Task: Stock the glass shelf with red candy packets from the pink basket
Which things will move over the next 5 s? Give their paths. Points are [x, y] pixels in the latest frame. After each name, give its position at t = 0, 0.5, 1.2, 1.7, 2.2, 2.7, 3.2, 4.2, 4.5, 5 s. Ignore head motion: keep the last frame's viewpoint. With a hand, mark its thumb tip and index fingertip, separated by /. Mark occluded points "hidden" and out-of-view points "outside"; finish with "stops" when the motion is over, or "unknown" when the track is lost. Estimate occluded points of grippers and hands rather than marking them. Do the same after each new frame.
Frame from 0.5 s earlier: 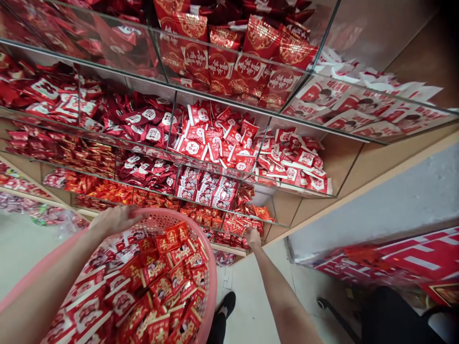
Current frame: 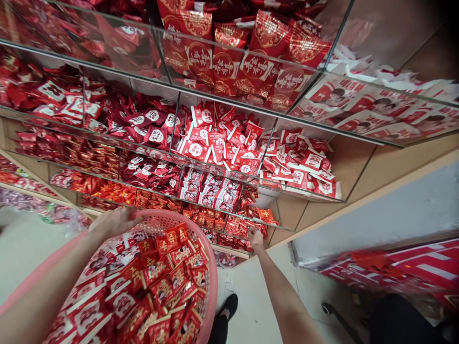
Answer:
pink plastic basket: [125, 294] [128, 290] [127, 299] [125, 303] [127, 307] [125, 313] [123, 309] [130, 295] [125, 292] [126, 292]
red and gold candy packet: [247, 229] [251, 240] hidden hidden hidden hidden hidden hidden hidden hidden
red and gold candy packet: hidden hidden hidden hidden hidden outside outside [248, 237] [238, 232] [239, 231]
left hand: [145, 217]/[135, 216] [149, 214]/[139, 212] [155, 213]/[146, 209] [155, 214]/[145, 210] [156, 213]/[146, 210] [153, 216]/[144, 212] [156, 217]/[146, 212] [153, 215]/[142, 211] [147, 214]/[137, 213] [148, 214]/[138, 212]

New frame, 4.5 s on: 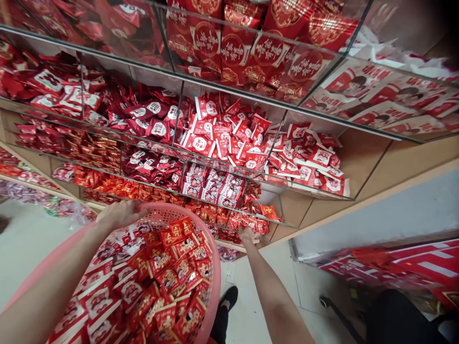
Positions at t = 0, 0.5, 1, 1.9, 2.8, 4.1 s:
pink plastic basket: [129, 285] [129, 284] [126, 288] [132, 285] [131, 299] [130, 297]
red and gold candy packet: hidden hidden hidden [168, 319] [143, 332] [132, 343]
left hand: [150, 209]/[139, 207] [150, 208]/[140, 207] [148, 211]/[137, 211] [152, 210]/[142, 208] [157, 209]/[148, 204] [158, 210]/[148, 205]

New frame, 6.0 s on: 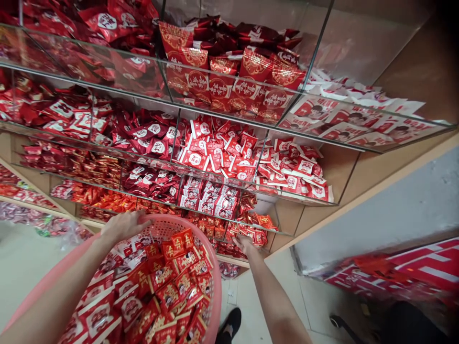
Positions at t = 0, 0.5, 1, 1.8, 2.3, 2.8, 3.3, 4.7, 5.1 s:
pink plastic basket: [129, 294] [129, 292] [128, 295] [131, 302] [128, 320] [126, 323] [125, 318] [127, 306] [130, 302]
red and gold candy packet: hidden hidden hidden hidden [168, 321] [162, 341] [170, 339] [251, 243] [247, 244]
right hand: [239, 229]/[237, 230] [236, 226]/[235, 227] [238, 232]/[237, 233] [245, 252]/[241, 252] [180, 309]/[179, 312] outside outside [249, 249]/[247, 245] [245, 243]/[246, 242]

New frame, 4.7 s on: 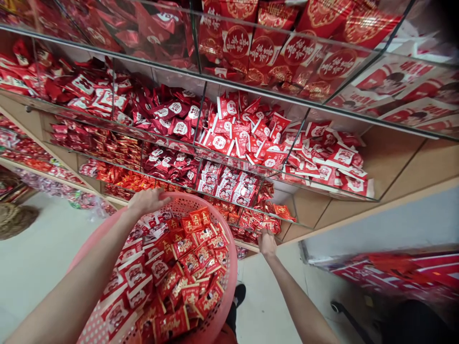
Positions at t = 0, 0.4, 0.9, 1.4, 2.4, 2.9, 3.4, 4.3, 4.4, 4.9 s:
red and gold candy packet: [264, 230] [260, 231] [256, 226] [259, 228] [250, 224] hidden hidden hidden hidden hidden
pinkish-red cartoon candy packet: hidden hidden hidden hidden hidden hidden [263, 232] [211, 289] [201, 299] [188, 324]
right hand: [262, 235]/[260, 232] [257, 229]/[258, 228] [253, 226]/[257, 227] [256, 229]/[260, 229] [246, 215]/[246, 216] unknown

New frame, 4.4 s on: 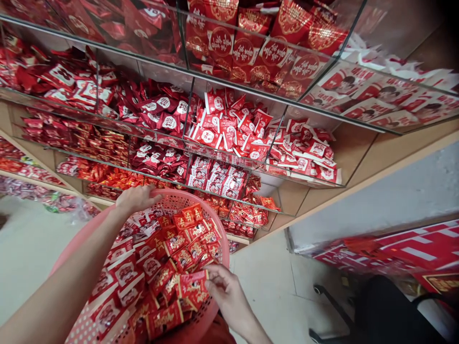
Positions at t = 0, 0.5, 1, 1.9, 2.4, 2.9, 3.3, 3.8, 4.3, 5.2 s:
pinkish-red cartoon candy packet: [194, 284] [182, 309] [181, 312] [181, 312] [181, 312] [181, 312] [181, 312] [181, 312] [181, 312] hidden
red and gold candy packet: hidden hidden [183, 290] [183, 290] [183, 290] [183, 290] [183, 290] [175, 291] [167, 299] [233, 216]
left hand: [164, 195]/[154, 192] [163, 195]/[153, 192] [165, 195]/[154, 192] [153, 198]/[142, 197] [159, 197]/[147, 195] [155, 199]/[144, 196] [159, 198]/[147, 195] [163, 197]/[152, 194] [163, 197]/[152, 194] [152, 196]/[141, 200]
right hand: [204, 282]/[202, 272] [196, 305]/[183, 294] [242, 232]/[237, 228] [234, 220]/[236, 223] [241, 216]/[241, 218] unknown

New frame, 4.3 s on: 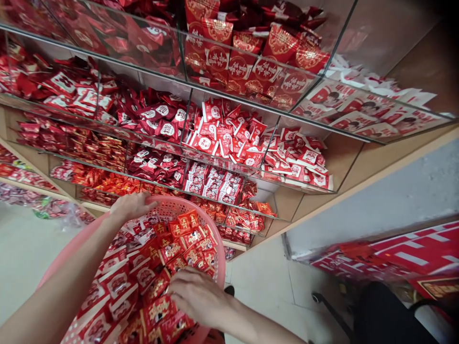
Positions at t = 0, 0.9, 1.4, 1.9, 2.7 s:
pink plastic basket: [138, 277] [134, 271] [133, 274] [136, 274] [142, 287]
red and gold candy packet: [161, 310] [230, 222] [236, 222] [241, 222] hidden
red and gold candy packet: hidden hidden hidden [160, 307] [153, 326]
left hand: [159, 202]/[148, 199] [148, 202]/[136, 205] [148, 202]/[134, 206] [152, 201]/[140, 201] [168, 202]/[155, 200]
right hand: [172, 297]/[165, 301] [228, 216]/[232, 216] unknown

